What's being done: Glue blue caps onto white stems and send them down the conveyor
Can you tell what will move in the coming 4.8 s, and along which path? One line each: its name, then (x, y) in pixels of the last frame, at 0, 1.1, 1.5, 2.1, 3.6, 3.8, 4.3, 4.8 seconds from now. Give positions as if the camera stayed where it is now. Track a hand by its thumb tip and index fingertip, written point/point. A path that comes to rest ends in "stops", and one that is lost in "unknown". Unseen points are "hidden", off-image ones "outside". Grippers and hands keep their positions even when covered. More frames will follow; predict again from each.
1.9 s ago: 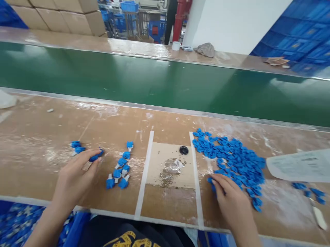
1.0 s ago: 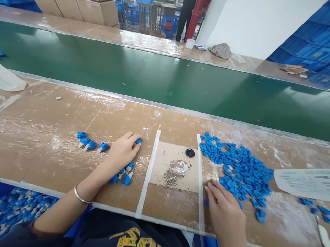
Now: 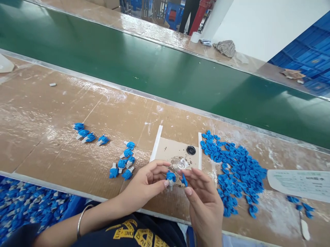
blue and white stem piece: (171, 178) (116, 138) (110, 134) (103, 127) stops
blue and white stem piece: (130, 145) (130, 145) (131, 147) (136, 141) (160, 173) (130, 147) hidden hidden
small blue cap: hidden (207, 199) (200, 195) (198, 184) hidden hidden hidden hidden
small blue cap: hidden hidden hidden hidden hidden (217, 192) (205, 187) (203, 190)
left hand: (171, 182)/(172, 167) (118, 138)/(122, 136) (127, 145)/(136, 148) (136, 146)/(142, 139) (167, 178)/(165, 164) (138, 153)/(136, 144) (125, 146)/(126, 141) (128, 157)/(133, 155)
right hand: (184, 187)/(192, 171) (206, 201)/(207, 192) (204, 208)/(197, 197) (198, 191)/(198, 179) (183, 194)/(184, 182) (214, 193)/(212, 188) (212, 190)/(209, 188) (205, 196)/(199, 187)

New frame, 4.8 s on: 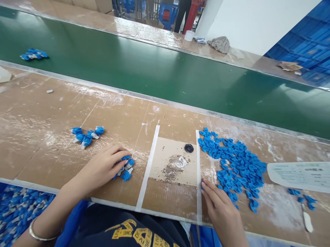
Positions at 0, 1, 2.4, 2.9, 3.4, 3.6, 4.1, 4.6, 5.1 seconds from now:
blue and white stem piece: (126, 158) (137, 160) (163, 183) (158, 185) (104, 145) (102, 143) (97, 139) stops
small blue cap: (202, 187) (204, 184) (172, 185) hidden hidden hidden hidden hidden hidden
blue and white stem piece: (130, 163) (130, 163) (130, 163) (130, 163) (130, 163) (130, 163) (132, 163) (150, 178) (162, 181)
small blue cap: hidden hidden hidden hidden hidden hidden (210, 183) (177, 167) (179, 181)
left hand: (126, 159)/(131, 157) (139, 163)/(140, 158) (168, 186)/(170, 170) (165, 191)/(165, 175) (108, 143)/(113, 139) (118, 152)/(121, 148) (132, 165)/(137, 159) (154, 181)/(156, 173) (163, 183)/(165, 167)
right hand: (203, 193)/(198, 184) (204, 189)/(204, 184) (172, 191)/(181, 175) (172, 197)/(175, 180) (219, 188)/(216, 183) (216, 187)/(215, 185) (205, 185)/(209, 178) (178, 170)/(177, 162) (181, 185)/(185, 171)

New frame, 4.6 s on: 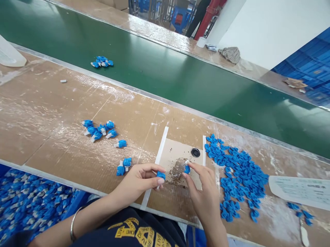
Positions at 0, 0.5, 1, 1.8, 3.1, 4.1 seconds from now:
blue and white stem piece: (161, 177) (175, 181) (176, 181) (123, 132) (120, 133) (120, 133)
small blue cap: (187, 169) (191, 182) (179, 182) hidden hidden hidden
blue and white stem piece: (135, 172) (135, 172) (135, 172) (135, 172) (135, 178) (162, 190)
left hand: (166, 180)/(166, 172) (177, 183)/(177, 167) (179, 185)/(177, 169) (125, 134)/(125, 128) (130, 179)/(146, 173) (165, 183)/(168, 185)
right hand: (187, 172)/(187, 164) (194, 187)/(197, 173) (177, 188)/(183, 176) (228, 183)/(225, 181) unknown

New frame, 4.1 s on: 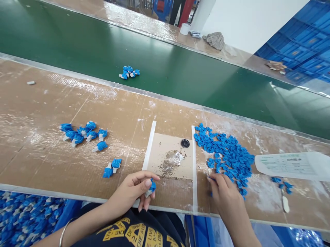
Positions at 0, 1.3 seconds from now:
blue and white stem piece: (151, 187) (163, 179)
left hand: (152, 180)/(158, 181) (163, 173)/(166, 167)
right hand: (209, 179)/(207, 178) (175, 183)/(181, 170)

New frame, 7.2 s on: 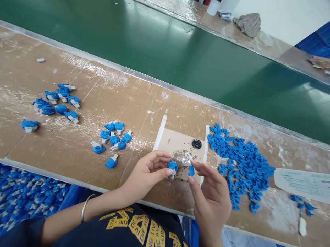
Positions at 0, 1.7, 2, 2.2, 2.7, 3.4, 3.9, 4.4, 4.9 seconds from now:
blue and white stem piece: (173, 167) (74, 119) stops
blue and white stem piece: (111, 163) (111, 163) (113, 167) (115, 170) (169, 176) (167, 181) (101, 140) (50, 108) (38, 113)
small blue cap: hidden hidden hidden (195, 174) (189, 179) hidden hidden hidden hidden
left hand: (173, 172)/(171, 160) (96, 154)/(103, 146) (98, 170)/(121, 166) (104, 167)/(121, 165) (170, 181)/(176, 167) (177, 187)/(182, 178) unknown

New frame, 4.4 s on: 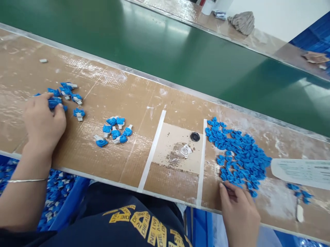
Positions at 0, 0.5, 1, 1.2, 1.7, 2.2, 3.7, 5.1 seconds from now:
blue and white stem piece: (53, 104) (43, 108) (30, 114) stops
blue and white stem piece: (101, 142) (101, 142) (97, 149) (108, 155) (148, 166) (163, 168) (55, 108) (65, 110)
small blue cap: hidden (211, 188) (202, 183) (202, 184) (200, 182) (184, 155) hidden hidden
small blue cap: hidden hidden hidden hidden hidden hidden (219, 177) (183, 154)
left hand: (68, 102)/(59, 93) (70, 118)/(60, 104) (99, 150)/(104, 146) (110, 151)/(113, 150) (153, 171)/(156, 165) (168, 171)/(168, 162) (70, 109)/(63, 101) (124, 145)/(125, 144)
right hand: (222, 185)/(224, 183) (212, 187)/(214, 178) (208, 187)/(209, 180) (205, 191)/(204, 182) (201, 186)/(201, 177) (183, 161)/(185, 151) (218, 183)/(220, 173) (185, 160)/(186, 149)

